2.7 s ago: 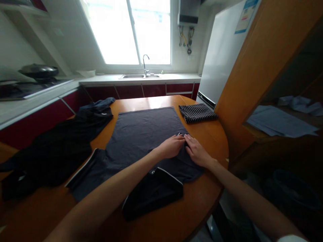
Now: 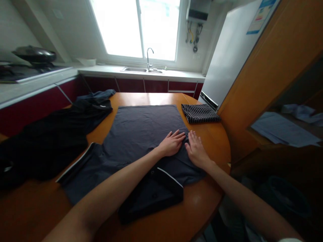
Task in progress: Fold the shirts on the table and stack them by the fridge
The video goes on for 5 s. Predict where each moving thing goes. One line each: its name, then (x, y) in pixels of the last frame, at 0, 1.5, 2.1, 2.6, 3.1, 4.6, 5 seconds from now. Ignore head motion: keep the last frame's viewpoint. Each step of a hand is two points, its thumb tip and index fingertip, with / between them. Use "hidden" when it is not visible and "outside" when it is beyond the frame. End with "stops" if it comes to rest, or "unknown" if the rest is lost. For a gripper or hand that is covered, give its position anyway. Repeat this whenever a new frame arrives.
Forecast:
gray polo shirt with black collar: (147, 142) (147, 144) (148, 144) (149, 144) (151, 145) (154, 147) (156, 146)
left hand: (182, 142)/(187, 136) (182, 142)/(186, 135) (182, 142)/(186, 136) (173, 135)/(181, 132) (169, 129)/(174, 129) (115, 159)/(119, 156) (93, 145)/(99, 143)
right hand: (187, 143)/(190, 133) (189, 188)/(183, 170) (192, 189)/(186, 191) (186, 151)/(184, 139) (174, 124)/(172, 115) (117, 147)/(117, 151) (125, 153)/(120, 145)

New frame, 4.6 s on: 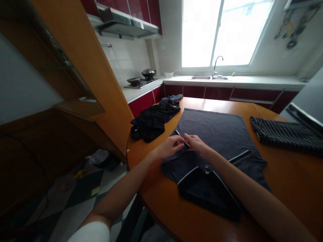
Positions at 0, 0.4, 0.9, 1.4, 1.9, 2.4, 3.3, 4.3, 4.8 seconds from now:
left hand: (183, 144)/(184, 142) (170, 129)/(172, 129) (178, 149)/(182, 147) (172, 136)/(175, 137) (172, 135)/(172, 136) (180, 146)/(183, 137) (174, 167)/(180, 160) (175, 161)/(182, 152) (187, 140)/(188, 133)
right hand: (183, 136)/(181, 139) (186, 143)/(183, 135) (187, 141)/(185, 135) (186, 143)/(185, 136) (188, 143)/(186, 140) (188, 144)/(187, 143) (244, 121)/(237, 120) (244, 141)/(240, 141) (248, 140)/(243, 139)

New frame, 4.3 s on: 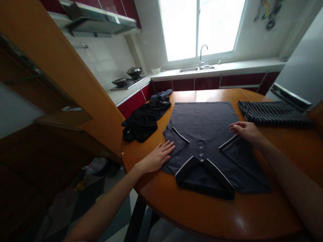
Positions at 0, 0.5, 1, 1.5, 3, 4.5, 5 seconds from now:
left hand: (170, 156)/(176, 146) (179, 134)/(181, 127) (183, 139)/(185, 130) (183, 139)/(187, 131) (164, 131)/(164, 132) (184, 143)/(179, 132) (182, 140)/(175, 130)
right hand: (233, 126)/(230, 127) (237, 124)/(232, 123) (240, 124)/(234, 122) (236, 124)/(231, 124) (260, 119)/(255, 116) (254, 120)/(249, 118) (253, 121)/(248, 119)

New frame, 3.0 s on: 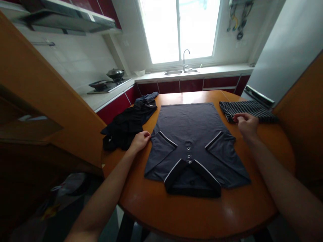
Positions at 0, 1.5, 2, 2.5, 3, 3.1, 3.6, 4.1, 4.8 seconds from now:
left hand: (151, 136)/(151, 137) (172, 146)/(167, 136) (170, 143)/(162, 134) (171, 143)/(166, 133) (172, 145)/(171, 135) (172, 146)/(172, 136) (174, 151)/(174, 146) (169, 151)/(169, 152) (169, 151)/(169, 153)
right hand: (238, 118)/(234, 116) (234, 120)/(229, 118) (232, 120)/(228, 118) (232, 120)/(227, 119) (217, 126)/(214, 126) (215, 130)/(215, 130) (219, 132)/(221, 133) (221, 132)/(222, 133) (222, 128)/(221, 127)

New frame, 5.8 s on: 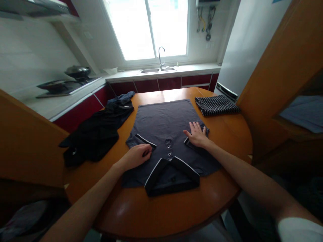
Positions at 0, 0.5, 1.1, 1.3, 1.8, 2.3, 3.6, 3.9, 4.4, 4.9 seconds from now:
left hand: (150, 153)/(149, 155) (153, 148)/(158, 139) (146, 141)/(146, 132) (146, 143)/(141, 135) (150, 153)/(151, 141) (146, 167)/(149, 151) (127, 155)/(130, 153) (133, 164)/(133, 164) (122, 184)/(122, 187) (132, 154)/(138, 147)
right hand: (184, 129)/(190, 122) (183, 132)/(185, 123) (185, 130)/(188, 123) (188, 131)/(194, 124) (189, 135)/(189, 126) (195, 137)/(193, 127) (212, 131)/(208, 130) stops

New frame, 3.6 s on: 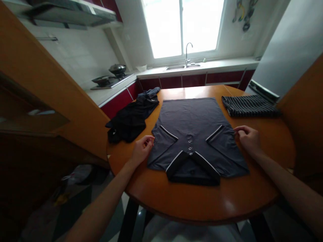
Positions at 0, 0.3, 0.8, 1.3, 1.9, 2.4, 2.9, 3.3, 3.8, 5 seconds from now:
left hand: (153, 140)/(155, 140) (158, 149)/(157, 149) (148, 163)/(148, 166) (158, 140)/(162, 135) (159, 139)/(163, 133) (152, 145)/(155, 142) (147, 163)/(148, 163) (148, 165)/(150, 164) (147, 163)/(149, 164) (172, 180)/(184, 166)
right hand: (239, 132)/(234, 131) (238, 132)/(233, 131) (238, 132)/(233, 132) (237, 133)/(232, 132) (236, 133)/(230, 132) (236, 133)/(230, 133) (235, 132)/(229, 132) (235, 132)/(229, 132) (235, 133)/(229, 133) (215, 180)/(201, 168)

